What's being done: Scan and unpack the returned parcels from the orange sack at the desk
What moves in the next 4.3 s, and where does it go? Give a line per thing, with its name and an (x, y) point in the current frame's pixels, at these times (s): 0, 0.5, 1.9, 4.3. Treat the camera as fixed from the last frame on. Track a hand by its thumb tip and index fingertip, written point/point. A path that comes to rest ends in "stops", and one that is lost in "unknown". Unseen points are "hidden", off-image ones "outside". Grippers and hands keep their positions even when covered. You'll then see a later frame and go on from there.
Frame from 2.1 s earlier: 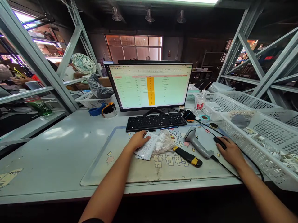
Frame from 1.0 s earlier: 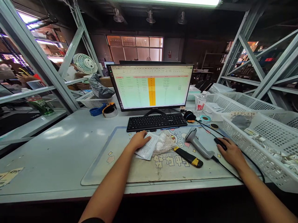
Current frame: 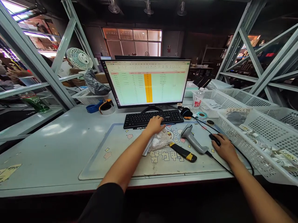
black computer mouse: (215, 139) (213, 139) (213, 139) (226, 146)
white paper leaflet: (147, 147) (147, 147) (140, 149) hidden
clear plastic bag with white item: (161, 140) (161, 140) (161, 140) (163, 116)
left hand: (165, 125)/(163, 121) (180, 124)/(176, 117) (145, 156)/(142, 144) (124, 161)/(123, 160)
right hand: (213, 140)/(212, 134) (212, 140)/(211, 135) (210, 140)/(213, 133) (171, 124)/(174, 118)

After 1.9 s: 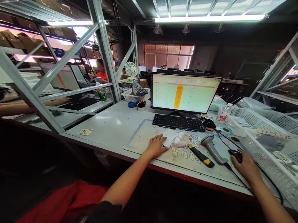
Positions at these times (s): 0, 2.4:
black computer mouse: (236, 155) (247, 159)
clear plastic bag with white item: (183, 140) (184, 119)
left hand: (167, 148)/(165, 139) (152, 146)/(150, 145)
right hand: (232, 155)/(236, 150) (194, 127)/(197, 123)

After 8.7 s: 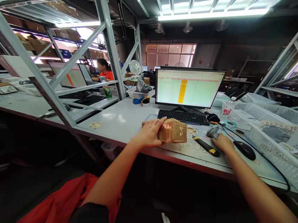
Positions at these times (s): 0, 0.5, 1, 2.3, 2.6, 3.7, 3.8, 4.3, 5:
grey barcode scanner: (215, 133) (219, 138) stops
black and yellow utility knife: (206, 147) (206, 147) (206, 147) (186, 153) (186, 162) (191, 135) (190, 138) (187, 141) (161, 131)
brown cardboard parcel: (169, 131) (176, 128) (175, 128) (165, 133) (165, 134) (165, 126) (165, 133) (166, 133) (165, 136)
left hand: (163, 142)/(168, 119) (183, 132)/(181, 117) (185, 131)/(183, 116) (162, 142)/(166, 124) (161, 140)/(165, 123) (154, 136)/(148, 119) (155, 143)/(149, 124) (155, 143)/(149, 125) (154, 143)/(151, 127)
right hand: (211, 135)/(214, 132) (198, 123)/(198, 120) (189, 120)/(193, 121) (179, 134)/(176, 127) (176, 140)/(173, 132) (183, 114)/(185, 120) (182, 120)/(185, 126) (181, 122)/(186, 129) (156, 122)/(158, 121)

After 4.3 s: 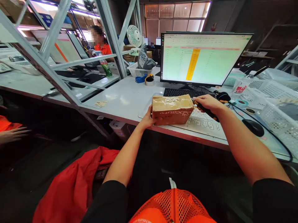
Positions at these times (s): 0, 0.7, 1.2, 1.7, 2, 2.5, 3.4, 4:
black and yellow utility knife: (206, 110) (183, 93) (185, 88) (239, 130) (202, 119) stops
left hand: (162, 119)/(155, 103) (161, 120)/(156, 104) (160, 120)/(157, 103) (176, 114)/(170, 98) (178, 109)/(174, 106) (177, 109)/(173, 108) (177, 111)/(173, 104) (174, 114)/(171, 110)
right hand: (190, 98)/(194, 105) (163, 97)/(165, 97) (180, 102)/(180, 103) (204, 117)/(204, 119) (195, 112)/(198, 113) (175, 101)/(179, 100) (171, 99)/(178, 102) (173, 98)/(177, 101)

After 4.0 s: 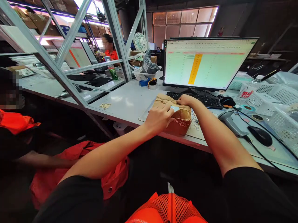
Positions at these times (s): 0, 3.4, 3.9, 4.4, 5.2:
grey barcode scanner: (231, 123) (231, 123) (231, 123) (231, 123) (222, 114)
white product box: (175, 109) hidden hidden (163, 103) (177, 111)

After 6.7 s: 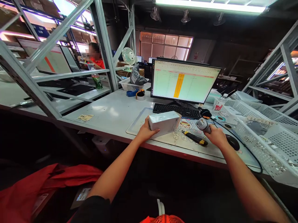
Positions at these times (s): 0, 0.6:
grey barcode scanner: (204, 126) (212, 133)
left hand: (159, 129)/(151, 117) (156, 132)/(150, 127)
right hand: (204, 133)/(207, 130) (186, 120)/(187, 116)

